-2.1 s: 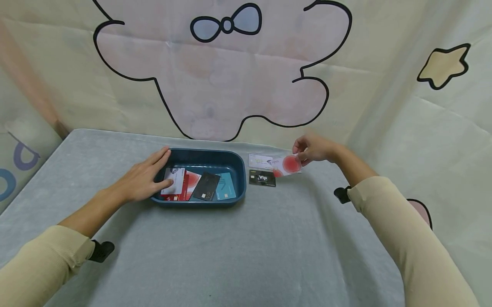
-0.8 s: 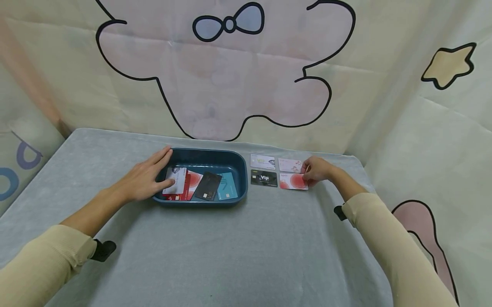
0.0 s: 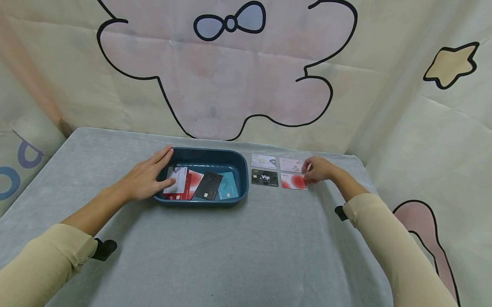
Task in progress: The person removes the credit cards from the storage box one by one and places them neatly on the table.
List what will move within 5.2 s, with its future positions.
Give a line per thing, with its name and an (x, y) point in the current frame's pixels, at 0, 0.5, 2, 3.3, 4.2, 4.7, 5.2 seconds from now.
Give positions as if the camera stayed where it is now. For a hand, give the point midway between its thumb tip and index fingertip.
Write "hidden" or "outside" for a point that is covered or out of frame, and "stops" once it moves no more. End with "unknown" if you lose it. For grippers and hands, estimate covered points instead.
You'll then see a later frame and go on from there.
right hand: (307, 176) (280, 157) (220, 166) (208, 175) (198, 179) (201, 177) (207, 176)

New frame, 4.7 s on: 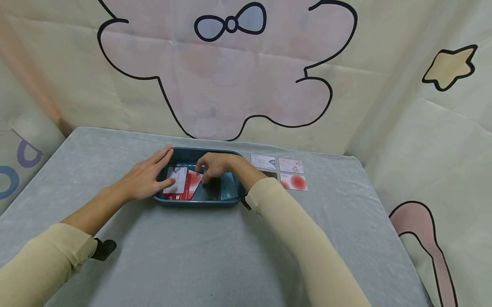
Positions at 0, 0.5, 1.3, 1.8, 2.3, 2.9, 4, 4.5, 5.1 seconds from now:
plain black card: (211, 188) (213, 188) (218, 187) (224, 177) (234, 173) (260, 171) (268, 193) (267, 196) (263, 196)
right hand: (201, 177) (207, 176) (214, 175) (231, 164) (245, 160) (269, 161) (281, 186) (281, 191) (276, 183)

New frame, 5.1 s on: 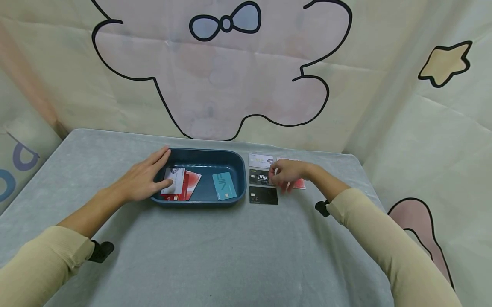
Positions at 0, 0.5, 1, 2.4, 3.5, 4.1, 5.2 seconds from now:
right hand: (274, 182) (251, 157) (225, 162) (217, 176) (217, 186) (218, 187) (221, 177)

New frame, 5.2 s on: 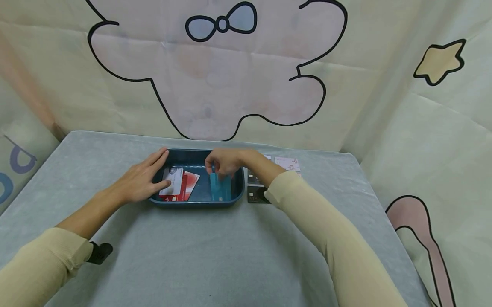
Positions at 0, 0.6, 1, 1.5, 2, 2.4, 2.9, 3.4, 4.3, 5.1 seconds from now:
teal VIP card: (221, 187) (236, 168) (251, 164) (277, 174) (289, 191) (293, 196) (294, 197) (289, 196) stops
right hand: (218, 177) (238, 158) (260, 154) (287, 166) (299, 183) (304, 190) (305, 193) (305, 190) (238, 153) (208, 168)

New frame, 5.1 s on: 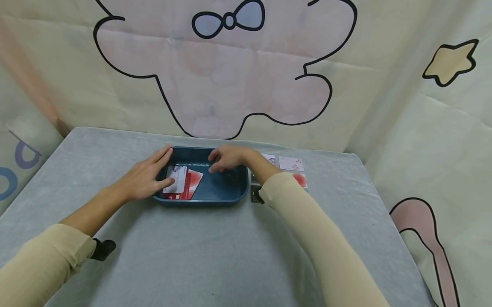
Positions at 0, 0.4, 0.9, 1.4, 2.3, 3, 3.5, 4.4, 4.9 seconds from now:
white VIP card with cartoon: (176, 179) (176, 179) (176, 179) (175, 179) (176, 187) (178, 186) (180, 185) (202, 178) (224, 165)
right hand: (212, 166) (199, 168) (188, 168) (180, 169) (178, 175) (180, 175) (183, 174) (208, 165) (234, 155)

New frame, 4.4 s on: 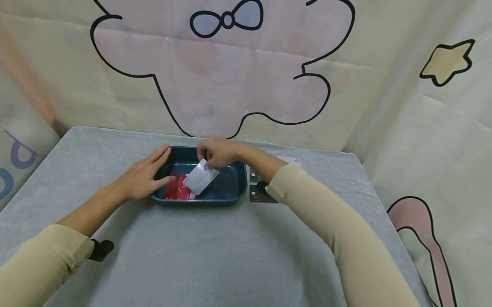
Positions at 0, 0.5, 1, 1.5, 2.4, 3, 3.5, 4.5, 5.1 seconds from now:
white VIP card with cartoon: (201, 177) (223, 164) (243, 168) (264, 185) (268, 209) (267, 214) stops
right hand: (206, 165) (232, 155) (255, 159) (278, 177) (284, 204) (282, 210) (281, 211) (256, 168) (224, 165)

